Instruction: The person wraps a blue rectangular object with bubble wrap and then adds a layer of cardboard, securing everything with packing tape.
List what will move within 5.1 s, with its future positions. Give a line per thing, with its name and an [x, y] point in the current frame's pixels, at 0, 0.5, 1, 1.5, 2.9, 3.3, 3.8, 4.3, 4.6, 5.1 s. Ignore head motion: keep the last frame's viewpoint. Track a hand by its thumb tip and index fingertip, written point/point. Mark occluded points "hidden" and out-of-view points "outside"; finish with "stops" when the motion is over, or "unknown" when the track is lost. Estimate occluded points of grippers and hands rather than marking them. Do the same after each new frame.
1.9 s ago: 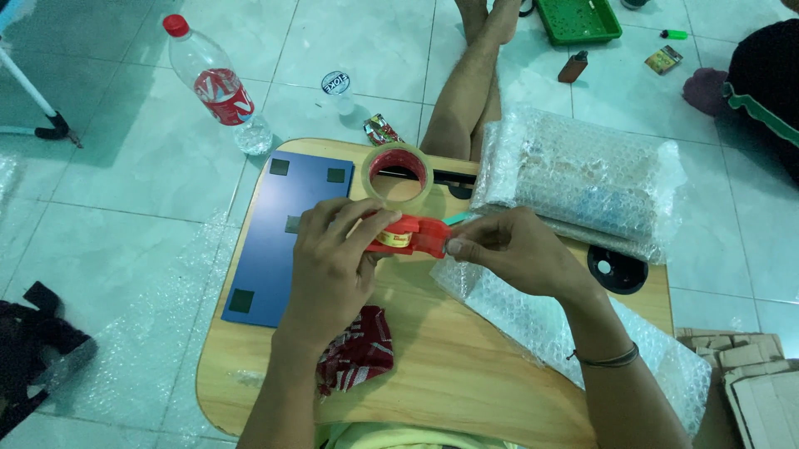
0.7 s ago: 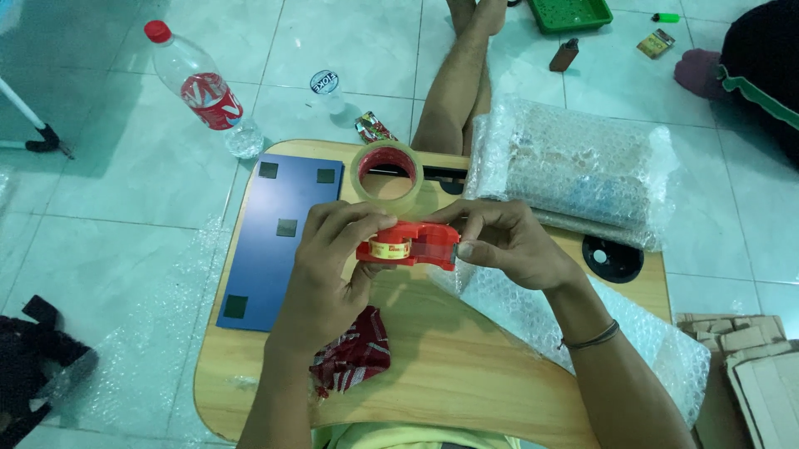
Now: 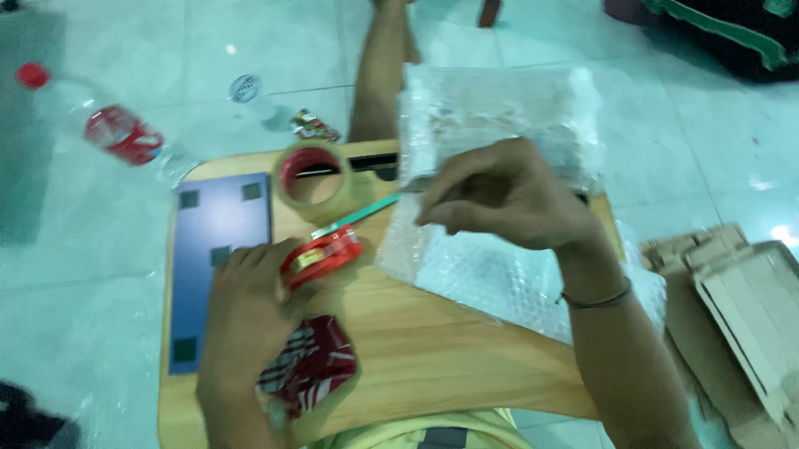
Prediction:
flat white bubble-wrapped panel: [512, 274] [512, 274] [512, 274] [494, 290] [546, 312] [509, 318] [503, 326] [500, 332] stops
short strip of clear tape: [418, 215] [500, 281] [544, 293] hidden hidden [297, 147] [364, 149] [423, 164] [435, 163] [443, 178]
left hand: [317, 284]/[301, 244] [456, 341]/[422, 274] [536, 287]/[530, 293] [487, 328]/[483, 320] [417, 303]/[343, 259] [445, 284]/[309, 163] [452, 283]/[364, 171] [451, 264]/[418, 180] [418, 281]/[427, 182] [433, 282]/[449, 205]
right hand: [438, 221]/[424, 210] [516, 295]/[489, 277] [565, 313]/[532, 286] [523, 314]/[482, 224] [526, 294]/[488, 247] [555, 288]/[498, 241] [597, 252]/[510, 260] [574, 301]/[502, 265] [541, 275]/[507, 265] [537, 269]/[507, 253]

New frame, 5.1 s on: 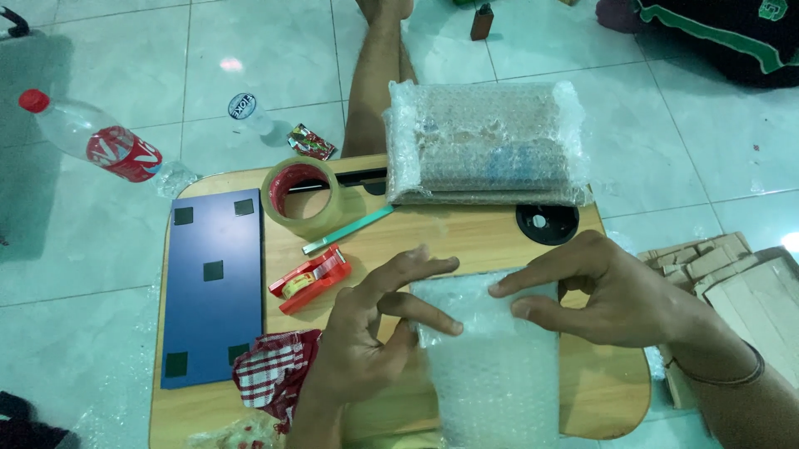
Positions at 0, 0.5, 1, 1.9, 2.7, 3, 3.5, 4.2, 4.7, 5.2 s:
flat white bubble-wrapped panel: [492, 362] [496, 352] [498, 349] [500, 347] [501, 347] [505, 349] [506, 352] stops
short strip of clear tape: [423, 220] [431, 239] [481, 306] [498, 325] [499, 302] [503, 307] [508, 309] [515, 328] [506, 314] [505, 316]
left hand: [414, 320]/[426, 249] [440, 331]/[425, 253] [433, 441]/[477, 314] outside/[496, 331] [500, 434]/[498, 304] [492, 416]/[504, 308] [523, 437]/[507, 311] outside/[511, 330] outside/[502, 319] outside/[502, 314]
right hand: [515, 308]/[487, 292] [512, 306]/[491, 279] [511, 304]/[491, 271] [501, 280]/[491, 270] [494, 285]/[495, 273] [496, 286]/[500, 277] [504, 290]/[500, 276] [521, 287]/[502, 274] [507, 295]/[501, 277] [499, 308]/[500, 277]

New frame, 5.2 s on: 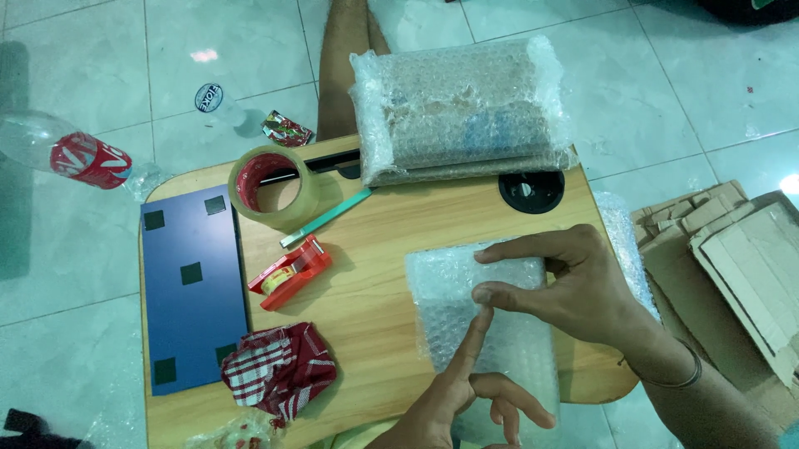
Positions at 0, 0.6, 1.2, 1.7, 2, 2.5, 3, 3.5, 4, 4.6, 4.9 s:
red tape dispenser: [290, 273] [290, 273] [290, 273] [290, 273] [290, 273] [290, 273] [290, 273] [290, 273] [290, 273] [351, 283] [352, 269]
flat white bubble-wrapped panel: [493, 343] [493, 343] [491, 340] [494, 343] [494, 344] [494, 346] [495, 344] [488, 344] [486, 335] [468, 360] [468, 360]
left hand: outside/[484, 300] outside/[487, 309] outside/[527, 358] [474, 315]/[482, 301] [463, 317]/[481, 305] [475, 313]/[483, 303] [483, 344]/[472, 298] [489, 359]/[472, 307] [294, 302]/[245, 268] [331, 311]/[315, 277] [316, 295]/[322, 265]
right hand: [479, 295]/[479, 261] [496, 280]/[481, 265] [486, 273]/[483, 264] [483, 276]/[479, 267] [483, 276]/[478, 272] [484, 284]/[477, 273] [482, 280]/[473, 268] [478, 279]/[468, 265] [477, 257]/[467, 207] [399, 286]/[375, 258] [371, 291]/[374, 275]

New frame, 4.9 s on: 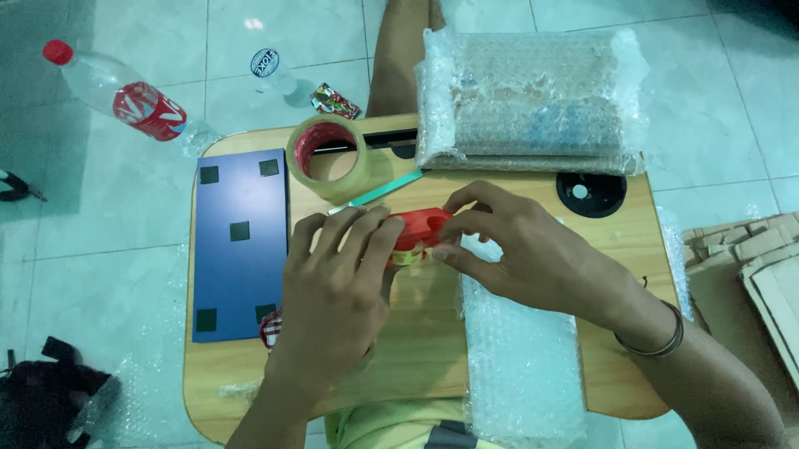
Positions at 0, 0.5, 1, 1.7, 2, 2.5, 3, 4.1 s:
red tape dispenser: [412, 236] [414, 241] [411, 242] [406, 242] [411, 249] [411, 252] [409, 248] [382, 242]
short strip of clear tape: hidden hidden hidden hidden hidden [468, 261] [467, 248] [469, 298]
left hand: [384, 252]/[397, 222] [403, 260]/[389, 220] [387, 262]/[380, 216] [395, 263]/[375, 215] [398, 269]/[380, 219] [393, 272]/[380, 221] [399, 276]/[378, 220] [431, 292]/[451, 288]
right hand: [439, 255]/[438, 241] [458, 250]/[467, 260] [465, 254]/[468, 263] [465, 256]/[484, 265] [467, 260]/[473, 265] [469, 259]/[474, 262] [478, 245]/[515, 253] [493, 290]/[467, 293]

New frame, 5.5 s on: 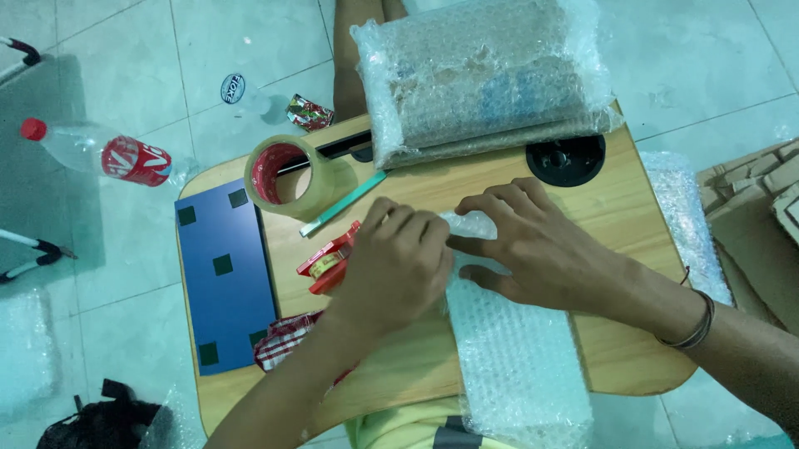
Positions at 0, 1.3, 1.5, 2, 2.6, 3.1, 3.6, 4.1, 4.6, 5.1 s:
red tape dispenser: [328, 259] [328, 259] [328, 259] [328, 259] [328, 259] [328, 259] [328, 259] [328, 259] [300, 246] [304, 249]
flat white bubble-wrapped panel: [512, 331] [515, 326] [514, 326] [508, 327] [501, 324] [499, 317] [497, 307] [478, 310] stops
left hand: [443, 240]/[437, 238] [449, 264]/[452, 250] [448, 271]/[452, 254] [456, 273]/[456, 284] [444, 314]/[456, 303] [435, 343]/[452, 316] [427, 337]/[444, 319] [326, 288]/[286, 248] [295, 272]/[270, 238] [294, 268]/[273, 241]
right hand: [463, 276]/[446, 243] [471, 282]/[449, 236] [471, 287]/[450, 238] [471, 280]/[451, 242] [458, 288]/[440, 248] [454, 289]/[438, 249] [436, 249]/[447, 220] [421, 285]/[414, 224] [305, 247]/[318, 236] [308, 259]/[309, 242]

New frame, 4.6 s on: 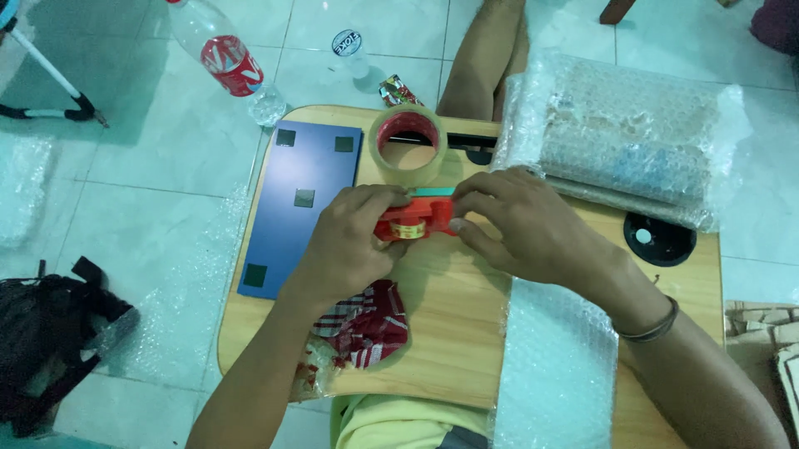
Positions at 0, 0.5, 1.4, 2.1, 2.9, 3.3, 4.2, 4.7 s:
left hand: [410, 242]/[408, 201] [429, 239]/[424, 206] [411, 222]/[405, 191] [406, 240]/[406, 190] [398, 236]/[405, 192] [398, 237]/[406, 194] [410, 244]/[407, 199] [408, 248]/[405, 200]
right hand: [453, 225]/[460, 220] [469, 238]/[452, 221] [472, 226]/[457, 229] [475, 224]/[461, 224] [480, 228]/[479, 233] [477, 230]/[474, 234] [474, 230]/[473, 238] [472, 238]/[478, 244]

